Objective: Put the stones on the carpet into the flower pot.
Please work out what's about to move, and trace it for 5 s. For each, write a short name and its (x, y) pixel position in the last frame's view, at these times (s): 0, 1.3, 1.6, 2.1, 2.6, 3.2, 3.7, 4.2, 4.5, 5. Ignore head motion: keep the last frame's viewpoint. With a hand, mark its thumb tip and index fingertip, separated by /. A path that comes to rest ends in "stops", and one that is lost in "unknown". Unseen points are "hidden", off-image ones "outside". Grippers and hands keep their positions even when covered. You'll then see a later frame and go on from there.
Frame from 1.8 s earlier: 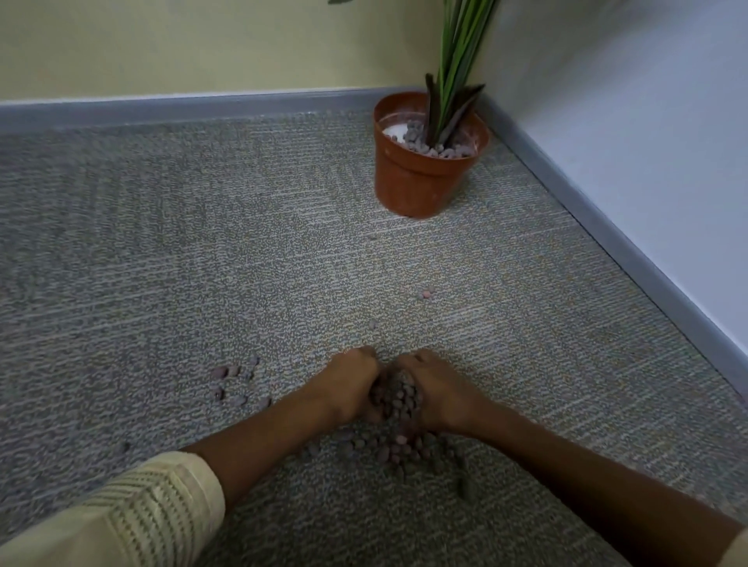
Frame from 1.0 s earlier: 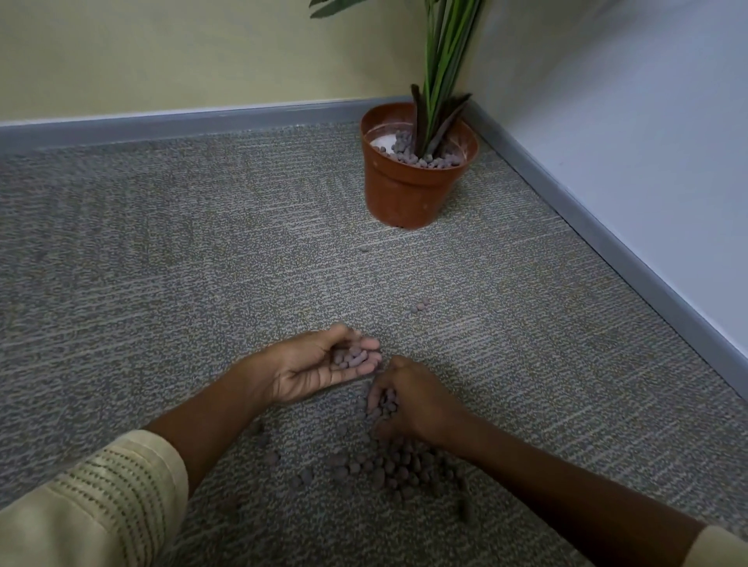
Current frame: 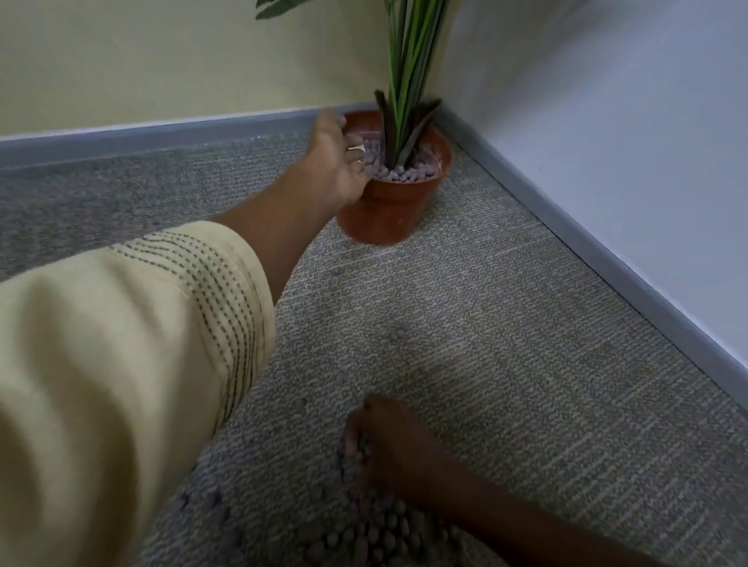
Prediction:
small grey-brown stones: (367, 157) (414, 226) (408, 156) (379, 527) (379, 527) (369, 517) (383, 492) (366, 401) (389, 373) (399, 361)
left hand: (352, 126)/(375, 135) (339, 389)/(344, 375) (335, 388)/(335, 382) (238, 452)/(208, 377) (259, 474)/(259, 427) outside/(295, 430) (367, 500)/(362, 442) (352, 399)/(362, 389) (341, 339)/(357, 352) (347, 152)/(358, 149)
right hand: (359, 465)/(349, 448) (392, 197)/(396, 200) (406, 128)/(395, 127) (398, 206)/(390, 197) (335, 462)/(316, 386) outside/(416, 449) (389, 553)/(394, 460) (375, 412)/(371, 390) (378, 344)/(371, 359) (383, 333)/(378, 348)

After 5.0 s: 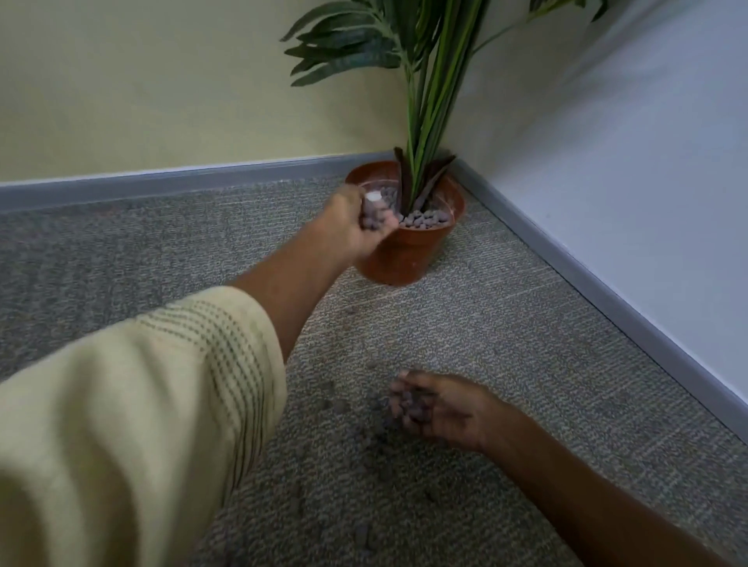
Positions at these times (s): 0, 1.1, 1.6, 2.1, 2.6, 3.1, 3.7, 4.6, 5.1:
small grey-brown stones: (414, 404) (436, 204) (376, 440) (381, 429) (393, 435) (432, 426) (438, 417) (375, 470) (375, 470)
left hand: (369, 202)/(380, 201) (318, 315)/(325, 327) (328, 408)/(324, 374) (363, 453)/(361, 420) (364, 423)/(365, 418) (360, 301)/(378, 304) (370, 169)/(398, 180) (316, 378)/(313, 380) outside/(276, 541)
right hand: (397, 375)/(393, 390) (441, 163)/(426, 168) (410, 389)/(408, 352) (386, 454)/(371, 415) (394, 449)/(385, 435) (416, 411)/(411, 412) (417, 399)/(411, 401) (430, 203)/(429, 209) outside/(306, 536)

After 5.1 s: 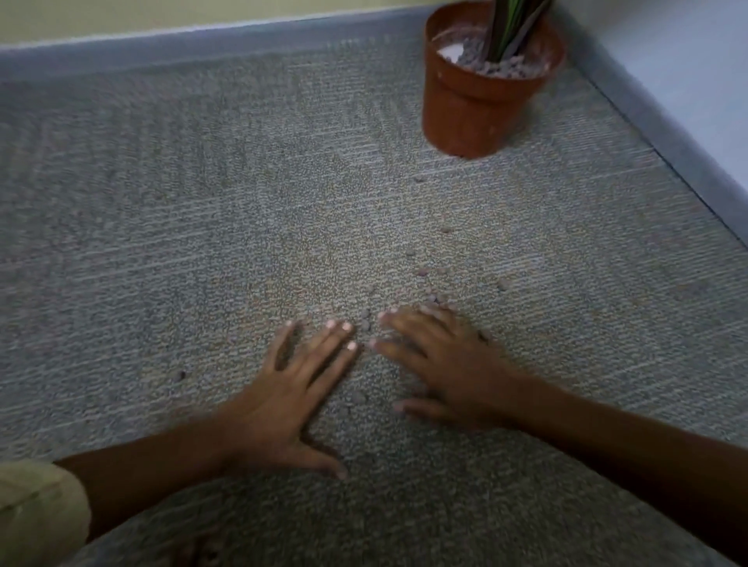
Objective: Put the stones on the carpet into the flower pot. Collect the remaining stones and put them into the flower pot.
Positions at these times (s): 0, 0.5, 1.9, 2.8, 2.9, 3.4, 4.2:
small grey-brown stones: (439, 302) (439, 302) (419, 285) (434, 283) (435, 280) (435, 279) (421, 253)
left hand: (353, 463)/(351, 347) (331, 325)/(331, 267) (321, 305)/(328, 287) (418, 295)/(415, 254) (426, 289)/(428, 259) (428, 285)/(434, 273) (427, 240)/(432, 231)
right hand: (395, 406)/(375, 346) (369, 425)/(339, 380) (421, 350)/(399, 314) (438, 316)/(438, 267) (436, 311)/(436, 274) (451, 269)/(450, 261) (548, 4)/(517, 7)

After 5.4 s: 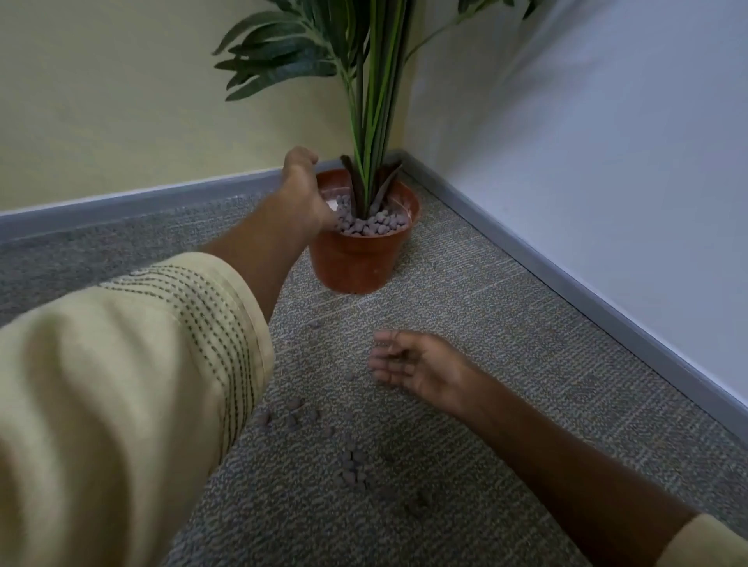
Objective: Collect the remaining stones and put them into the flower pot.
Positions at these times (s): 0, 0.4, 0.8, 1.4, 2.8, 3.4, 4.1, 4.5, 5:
small grey-brown stones: (340, 213) (355, 468) (356, 456) (371, 438) (392, 217) (349, 456) (354, 459) (346, 450) (335, 455)
left hand: (328, 163)/(343, 183) (282, 269)/(295, 275) (301, 445)/(290, 402) (320, 422)/(323, 417) (286, 261)/(308, 251) (323, 447)/(320, 406) (345, 469)/(337, 441) (345, 469)/(335, 453) (317, 440)/(336, 442)
right hand: (387, 346)/(371, 339) (331, 437)/(325, 383) (346, 486)/(336, 442) (371, 460)/(366, 449) (389, 188)/(380, 193) (429, 529)/(425, 454) (351, 504)/(344, 444) (352, 476)/(350, 463) (342, 432)/(336, 434)

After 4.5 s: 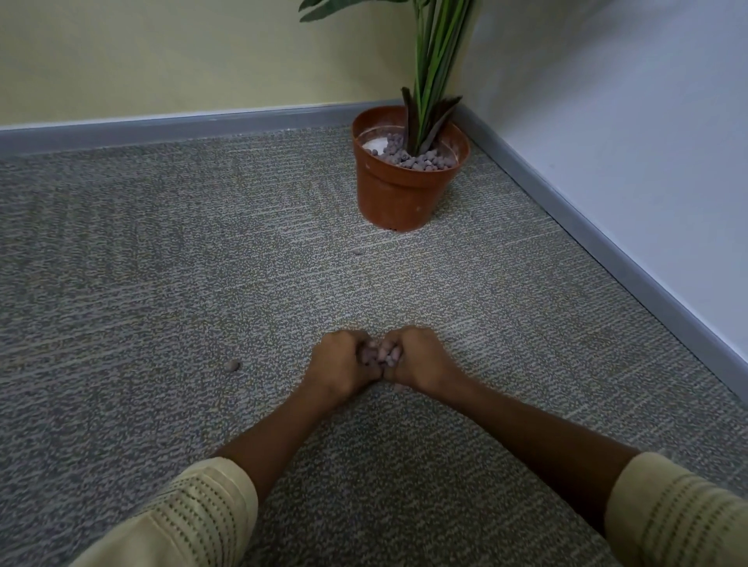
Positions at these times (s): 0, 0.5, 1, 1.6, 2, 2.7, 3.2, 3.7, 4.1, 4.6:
small grey-brown stones: (380, 353) (372, 353) (368, 324) (438, 323) (448, 223) (412, 157) (368, 337) (393, 335) (401, 335) (428, 323)
left hand: (378, 366)/(370, 354) (357, 339)/(374, 342) (383, 309)/(391, 315) (366, 111)/(379, 140) (359, 103)/(380, 112) (271, 305)/(264, 302) (247, 359)/(251, 358) (352, 246)/(358, 245) (364, 248)/(363, 252) (378, 130)/(380, 128)
right hand: (382, 374)/(382, 364) (380, 334)/(375, 335) (400, 337)/(396, 327) (425, 308)/(415, 310) (452, 196)/(442, 197) (382, 250)/(374, 242) (358, 362)/(358, 348) (388, 357)/(381, 350) (393, 350)/(384, 347) (412, 317)/(405, 319)

